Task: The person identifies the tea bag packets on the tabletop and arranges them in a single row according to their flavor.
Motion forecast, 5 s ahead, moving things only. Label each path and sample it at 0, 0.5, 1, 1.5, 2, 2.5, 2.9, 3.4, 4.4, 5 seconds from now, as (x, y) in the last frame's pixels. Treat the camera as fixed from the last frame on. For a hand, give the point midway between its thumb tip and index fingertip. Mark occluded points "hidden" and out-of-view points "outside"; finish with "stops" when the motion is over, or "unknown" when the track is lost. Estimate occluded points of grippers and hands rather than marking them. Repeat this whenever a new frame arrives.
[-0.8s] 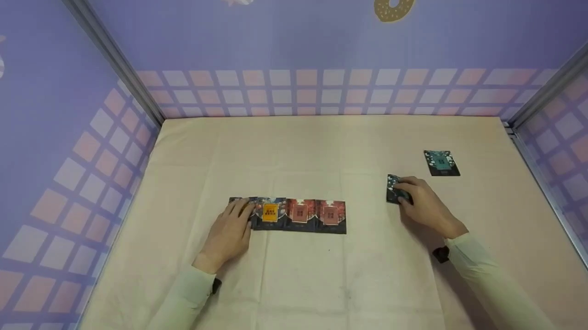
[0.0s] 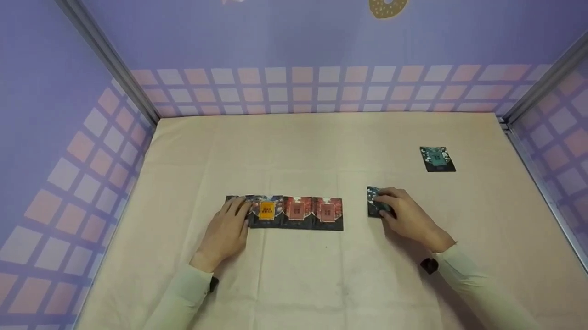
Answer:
teal tea bag packet: (382, 202) (371, 209) (361, 213) stops
right hand: (374, 202) (361, 209) (352, 212) (349, 214) (349, 215) (360, 201) (377, 185) (401, 163) (426, 157) (424, 162)

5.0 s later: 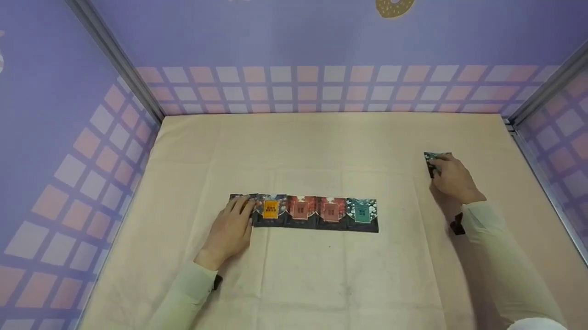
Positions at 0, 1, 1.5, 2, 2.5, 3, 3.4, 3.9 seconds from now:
teal tea bag packet: (440, 165) (434, 185) (428, 193) (423, 200) (416, 206) (410, 210) (406, 212) (403, 212)
right hand: (429, 163) (423, 183) (418, 191) (412, 199) (406, 205) (400, 209) (395, 211) (390, 212)

